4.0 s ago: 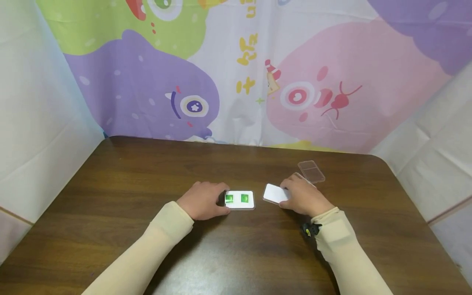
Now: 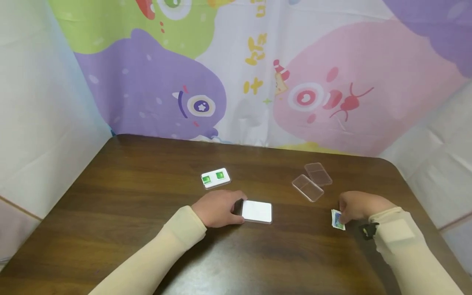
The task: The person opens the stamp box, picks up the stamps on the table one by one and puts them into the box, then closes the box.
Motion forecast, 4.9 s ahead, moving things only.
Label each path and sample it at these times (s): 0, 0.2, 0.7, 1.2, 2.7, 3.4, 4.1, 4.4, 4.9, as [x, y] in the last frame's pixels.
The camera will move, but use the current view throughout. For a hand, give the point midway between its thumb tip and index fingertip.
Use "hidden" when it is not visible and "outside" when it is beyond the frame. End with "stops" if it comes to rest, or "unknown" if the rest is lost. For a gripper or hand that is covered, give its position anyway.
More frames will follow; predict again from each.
blue-green postage stamp: [339, 220] [337, 221] [332, 213] [329, 207] [305, 173] [296, 186] [278, 198] [268, 206] [266, 209]
blue-green postage stamp: hidden hidden hidden [325, 209] [326, 199] stops
right hand: [335, 214] [331, 212] [326, 209] [320, 203] [300, 174] [290, 182] [272, 193] [262, 199] [260, 202]

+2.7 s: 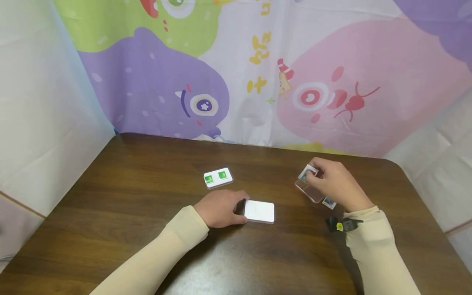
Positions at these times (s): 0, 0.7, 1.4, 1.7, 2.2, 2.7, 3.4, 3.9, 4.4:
blue-green postage stamp: [308, 174] [299, 187] [281, 199] [270, 207] [269, 209] stops
right hand: [303, 175] [293, 182] [274, 193] [264, 199] [263, 202] [267, 199] [265, 209] stops

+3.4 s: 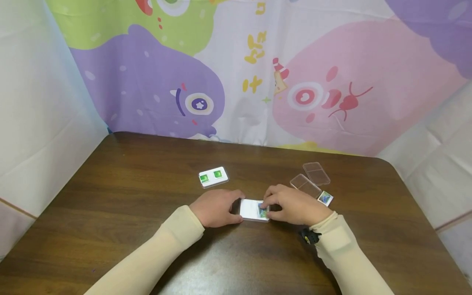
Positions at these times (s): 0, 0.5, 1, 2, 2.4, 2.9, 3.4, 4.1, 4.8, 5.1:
right hand: [260, 208] [259, 208] [259, 207] [258, 212] [258, 212] [263, 206] [261, 210] [280, 199] [321, 192] [320, 197]

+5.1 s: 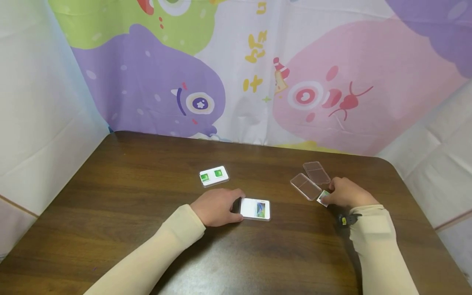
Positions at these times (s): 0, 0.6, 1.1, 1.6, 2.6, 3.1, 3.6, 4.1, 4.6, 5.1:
blue-green postage stamp: [324, 198] [324, 199] [319, 180] [302, 181] [296, 185] [297, 190] [296, 189] [297, 189] [267, 197] [253, 202]
right hand: [321, 196] [319, 198] [309, 180] [298, 184] [292, 182] [292, 184] [291, 184] [291, 183] [264, 189] [252, 196]

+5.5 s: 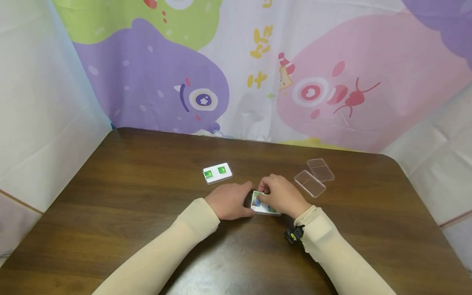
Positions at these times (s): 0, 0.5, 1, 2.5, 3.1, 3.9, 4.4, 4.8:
right hand: [256, 193] [256, 196] [259, 195] [305, 188] stops

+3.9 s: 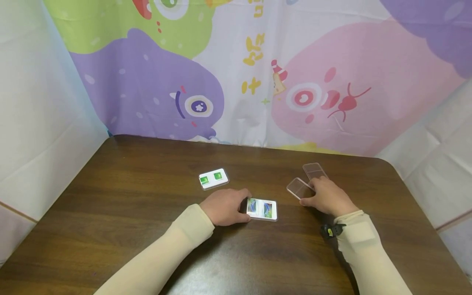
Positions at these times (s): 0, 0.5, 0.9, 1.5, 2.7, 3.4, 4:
clear plastic lid: [302, 191] [301, 191] [301, 191] [301, 190] [264, 204] [262, 207] [261, 208]
right hand: [299, 194] [298, 194] [298, 194] [298, 193] [263, 206] stops

